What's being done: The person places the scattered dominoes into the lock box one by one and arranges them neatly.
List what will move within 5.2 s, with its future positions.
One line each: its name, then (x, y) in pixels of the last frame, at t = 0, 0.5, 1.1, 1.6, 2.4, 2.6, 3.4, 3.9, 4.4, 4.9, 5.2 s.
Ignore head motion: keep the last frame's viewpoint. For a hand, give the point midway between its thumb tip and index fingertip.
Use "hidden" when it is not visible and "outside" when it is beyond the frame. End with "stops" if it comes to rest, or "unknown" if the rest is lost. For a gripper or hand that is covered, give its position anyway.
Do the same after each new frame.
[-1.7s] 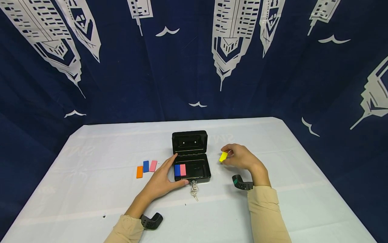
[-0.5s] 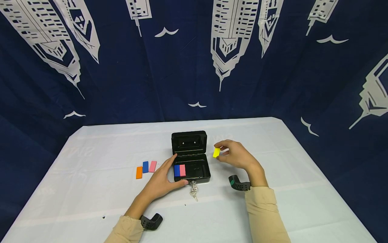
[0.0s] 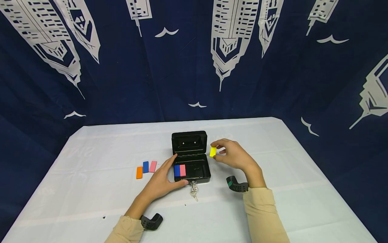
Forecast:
yellow domino: (213, 152) (208, 153) (201, 158) (195, 164) (189, 169) stops
right hand: (217, 152) (213, 152) (205, 158) (198, 163) (193, 168) (193, 169) (191, 169) (191, 169) (190, 168) (192, 162) (201, 157)

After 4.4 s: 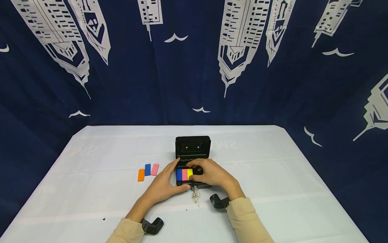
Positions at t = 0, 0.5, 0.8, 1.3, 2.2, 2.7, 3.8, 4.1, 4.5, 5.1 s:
right hand: (193, 172) (196, 166) (205, 161) (207, 165) (206, 168) (206, 169) unknown

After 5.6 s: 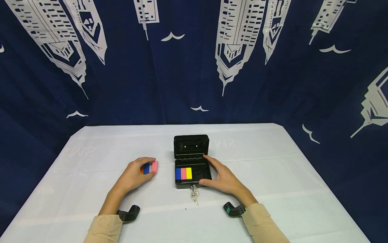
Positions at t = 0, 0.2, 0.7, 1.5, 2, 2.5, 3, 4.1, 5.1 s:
pink domino: (155, 167) (155, 166) (157, 165) (163, 165) (168, 162) (174, 159) (181, 158) (198, 164) (205, 169)
left hand: (159, 166) (160, 166) (161, 164) (168, 165) (173, 163) (178, 160) (186, 159) (203, 165) (211, 169)

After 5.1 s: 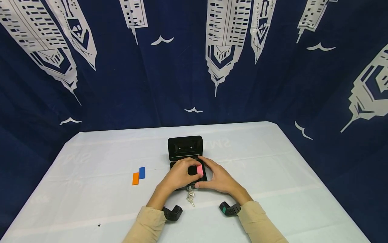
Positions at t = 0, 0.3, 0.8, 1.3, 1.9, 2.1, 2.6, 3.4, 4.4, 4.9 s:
left hand: (205, 170) (206, 171) (207, 172) (206, 174) (206, 173) (207, 173) (207, 172) (204, 170) (193, 167) (184, 163)

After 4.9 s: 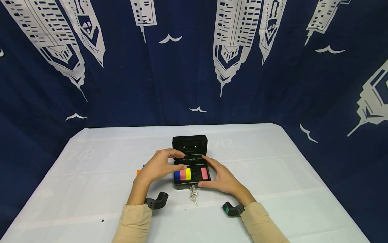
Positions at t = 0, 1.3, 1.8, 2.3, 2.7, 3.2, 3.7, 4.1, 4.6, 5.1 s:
blue domino: (144, 167) (144, 167) (144, 167) (144, 167) (144, 167) (144, 167) (147, 170) (148, 168) (151, 165) (154, 161)
left hand: (189, 162) (165, 157) (158, 158) (154, 162) (152, 168) (151, 171) (151, 171) (153, 170) (156, 165) (160, 161)

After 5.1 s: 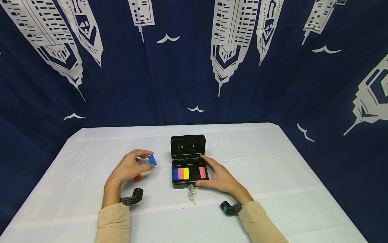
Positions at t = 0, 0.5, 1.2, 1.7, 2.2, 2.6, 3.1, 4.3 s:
blue domino: (152, 160) (158, 158) (161, 153) (165, 152) (171, 153) (174, 154) (181, 157) (192, 163)
left hand: (158, 161) (163, 158) (166, 153) (170, 152) (175, 153) (179, 154) (186, 157) (197, 164)

